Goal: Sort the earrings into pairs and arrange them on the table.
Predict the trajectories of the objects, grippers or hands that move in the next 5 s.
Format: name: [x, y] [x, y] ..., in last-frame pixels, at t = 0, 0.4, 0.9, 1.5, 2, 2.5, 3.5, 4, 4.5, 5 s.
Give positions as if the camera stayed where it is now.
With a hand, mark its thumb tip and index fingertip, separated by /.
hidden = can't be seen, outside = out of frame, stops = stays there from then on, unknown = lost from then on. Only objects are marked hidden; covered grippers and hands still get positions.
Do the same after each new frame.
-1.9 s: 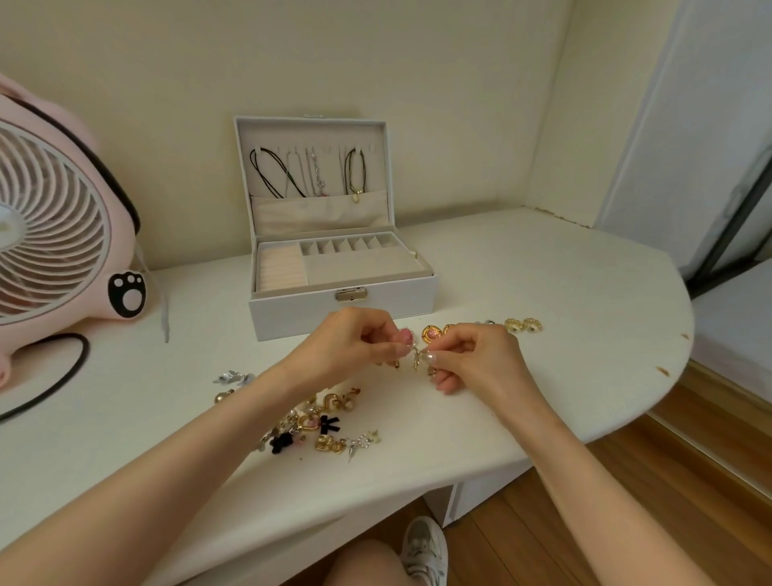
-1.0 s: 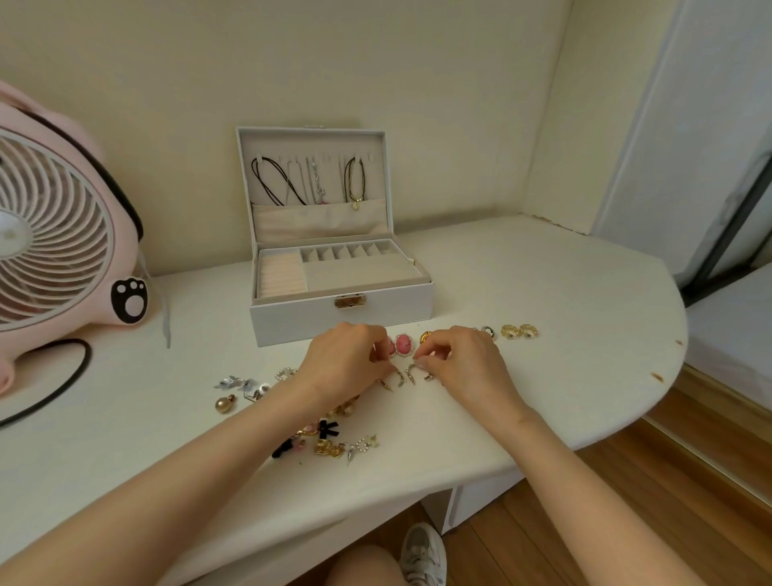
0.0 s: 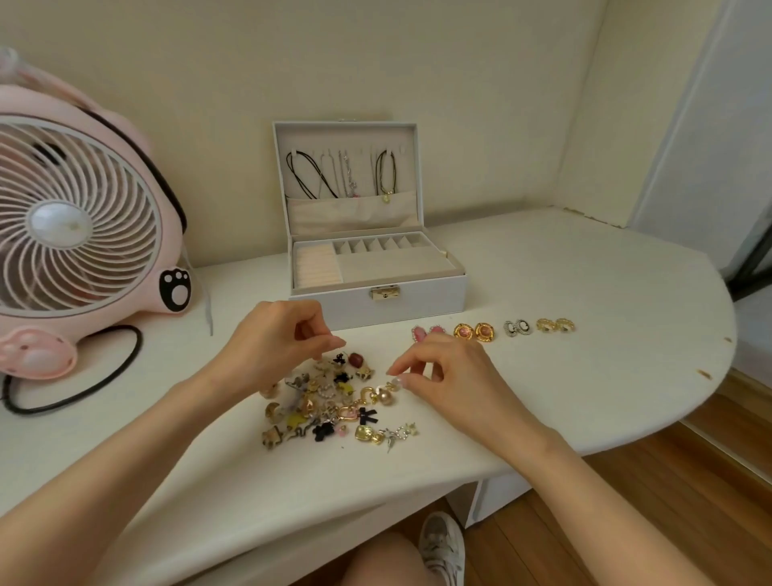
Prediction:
beaded heart earring: hidden [322, 366] [322, 366] [329, 351] [334, 339] [338, 342] [410, 351] [360, 372] [364, 376] [369, 379]
beaded heart earring: hidden hidden hidden hidden hidden [311, 354] [348, 364] [322, 371] [317, 376] [312, 381]
left hand: [348, 339]/[325, 346] [327, 329]/[282, 359] [295, 336]/[289, 338] [332, 395]/[322, 382] [328, 368]/[326, 364] [316, 336]/[321, 336] [358, 353]/[361, 345] [323, 366]/[327, 358] [343, 368]/[343, 364] [335, 365]/[338, 362]
right hand: [395, 374]/[383, 370] [366, 364]/[359, 365] [322, 347]/[313, 342] [322, 368]/[319, 353] [333, 345]/[334, 334] [330, 342]/[335, 336] [407, 354]/[399, 342] [363, 376]/[350, 362] [358, 367]/[350, 362] [341, 356]/[334, 351]

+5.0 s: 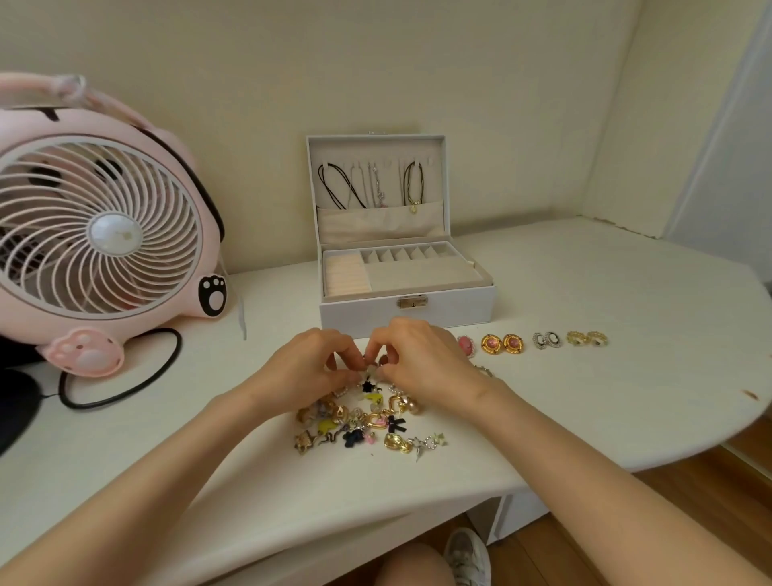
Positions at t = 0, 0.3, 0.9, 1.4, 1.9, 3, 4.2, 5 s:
chunky gold cuff earring: hidden hidden [357, 353] [342, 342] [322, 330] [317, 328] hidden [512, 370]
chunky gold cuff earring: [304, 416] [304, 416] [304, 416] [304, 416] [304, 416] [319, 380] [534, 370] [530, 368]
left hand: [364, 373]/[366, 370] [352, 363]/[356, 364] [367, 359]/[363, 346] [352, 343]/[346, 339] [327, 340]/[322, 335] [319, 333]/[323, 324] [514, 357]/[506, 360] [443, 348]/[447, 350]
right hand: [370, 363]/[363, 358] [373, 362]/[372, 362] [365, 354]/[364, 346] [373, 359]/[359, 352] [362, 358]/[352, 355] [315, 384]/[312, 375] [526, 376]/[523, 357] [555, 376]/[543, 366]

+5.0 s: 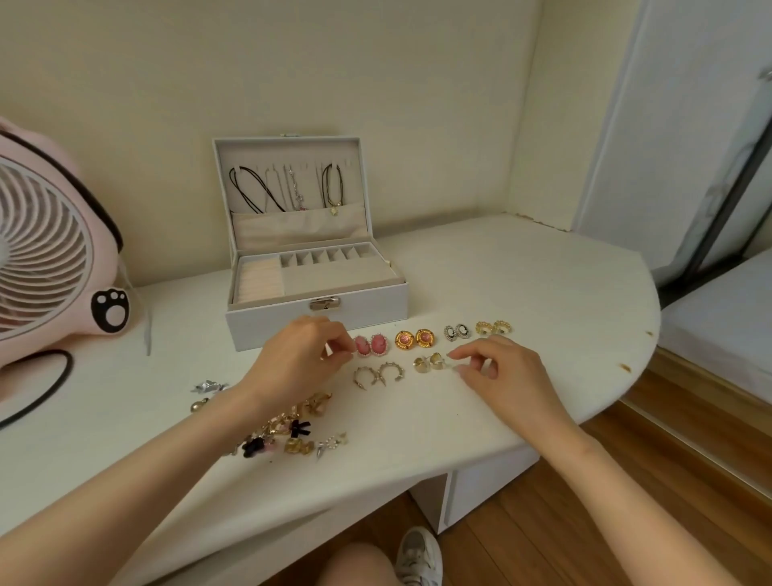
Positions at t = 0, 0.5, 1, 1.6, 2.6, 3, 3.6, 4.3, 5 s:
yellow earring: [226, 439] [226, 439] [226, 439] [226, 439] [226, 439] [228, 441] [296, 420] [369, 398] [375, 406]
yellow earring: [282, 403] [282, 403] [282, 403] [282, 403] [276, 390] [274, 385] [305, 371] [417, 376] [400, 397]
left hand: [352, 347]/[357, 349] [273, 349]/[280, 344] [204, 369]/[226, 368] [214, 395]/[201, 390] [231, 434]/[233, 425] [240, 452]/[239, 429] [243, 398]/[225, 393] [366, 393]/[369, 388] [378, 391]/[380, 386]
right hand: [458, 366]/[447, 357] [365, 363]/[353, 358] [307, 358]/[279, 357] [258, 382]/[243, 386] [269, 410]/[272, 394] [272, 390]/[279, 381] [306, 380]/[317, 370] [400, 404]/[394, 378] [399, 393]/[395, 391]

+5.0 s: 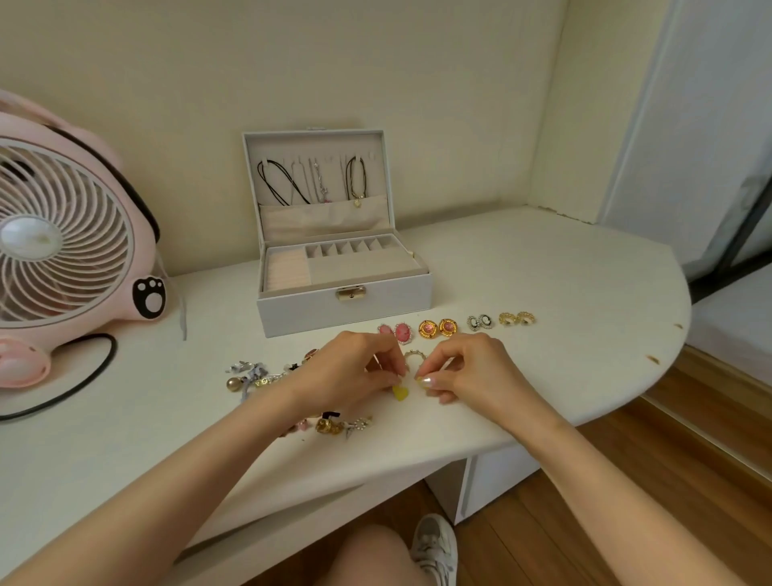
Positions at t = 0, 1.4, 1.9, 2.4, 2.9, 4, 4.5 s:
yellow earring: [425, 383] [412, 386] [414, 388] hidden hidden [405, 395] hidden
small sparkly gold earring: [364, 422] [364, 422] [364, 422] [364, 422] [365, 427] [387, 383] [379, 383]
left hand: [404, 377]/[406, 372] [391, 379]/[398, 366] [385, 377]/[398, 369] [317, 378]/[330, 375] [309, 389]/[313, 386] [332, 338]/[329, 340] [321, 338]/[321, 340]
right hand: [424, 379]/[421, 378] [416, 385]/[410, 370] [405, 381]/[407, 374] [368, 391]/[365, 386] [355, 426]/[355, 417] [384, 383]/[381, 382] [378, 385]/[374, 383]

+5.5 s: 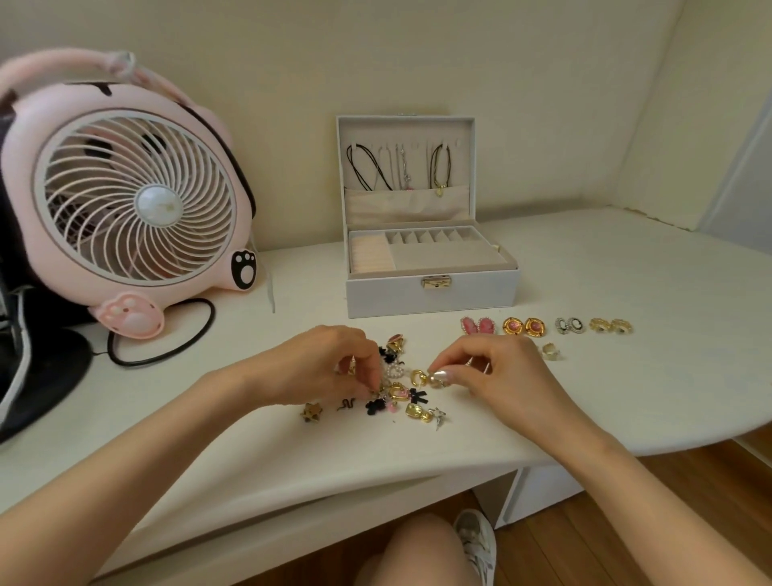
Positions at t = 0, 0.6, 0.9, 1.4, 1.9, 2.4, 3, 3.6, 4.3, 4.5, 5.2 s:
small sparkly gold earring: [432, 373] [439, 374] [439, 374] [440, 372] [437, 368] [450, 366] [511, 367] [564, 368] [565, 366] [569, 365] [562, 393]
small sparkly gold earring: hidden hidden [374, 364] [380, 347] [376, 346] [412, 351] [498, 362] [548, 361] [550, 354] [554, 354] [541, 393]
left hand: [376, 393]/[382, 388] [375, 388]/[376, 373] [376, 369]/[376, 359] [380, 353]/[375, 346] [374, 341]/[372, 336] [404, 354]/[418, 349] [497, 348]/[500, 356] [543, 349]/[546, 352] [541, 356]/[550, 347] [549, 362]/[544, 356] [544, 387]/[544, 385]
right hand: [434, 373]/[426, 371] [439, 373]/[430, 372] [441, 373]/[433, 371] [444, 370]/[434, 370] [442, 361]/[429, 362] [462, 362]/[443, 361] [517, 364]/[501, 362] [564, 370]/[552, 365] [561, 378]/[555, 365] [567, 377]/[560, 363] [562, 395]/[554, 385]

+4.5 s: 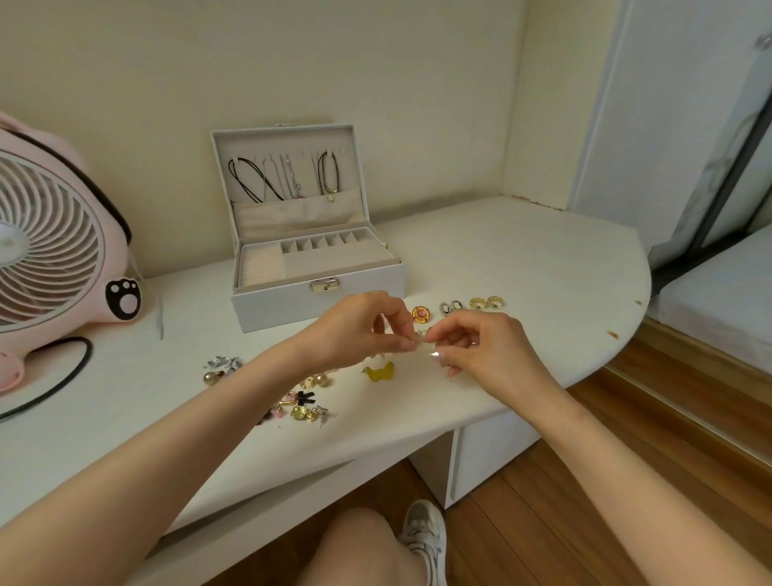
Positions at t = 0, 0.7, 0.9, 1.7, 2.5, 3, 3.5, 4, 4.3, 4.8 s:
small sparkly gold earring: [428, 344] [431, 370] [429, 365] [424, 360] [420, 360] [417, 361] [417, 361] hidden hidden hidden
small sparkly gold earring: [417, 337] [417, 374] [416, 371] [411, 363] [411, 363] [411, 363] [411, 363] hidden hidden hidden
black bow earring with pink bead: [260, 415] [260, 415] [260, 415] [260, 415] [260, 415] [260, 415] [262, 412] [257, 380] [266, 372] [274, 381]
black bow earring with pink bead: [305, 398] [305, 398] [305, 398] [305, 398] [305, 398] [305, 398] [298, 393] [310, 372] [320, 364] [330, 364]
left hand: [417, 344]/[413, 340] [422, 368]/[422, 366] [420, 365]/[419, 361] [395, 334]/[400, 336] [317, 362]/[318, 364] [254, 393]/[253, 390] [271, 430]/[262, 405] [258, 371]/[254, 379] [266, 361]/[267, 353] [272, 383]/[287, 372]
right hand: [436, 355]/[425, 344] [437, 372]/[428, 364] [433, 367]/[425, 359] [424, 359]/[418, 351] [345, 362]/[336, 360] [296, 380]/[287, 380] [276, 378]/[282, 381] [295, 358]/[293, 356] [322, 353]/[302, 349] [334, 363]/[306, 354]

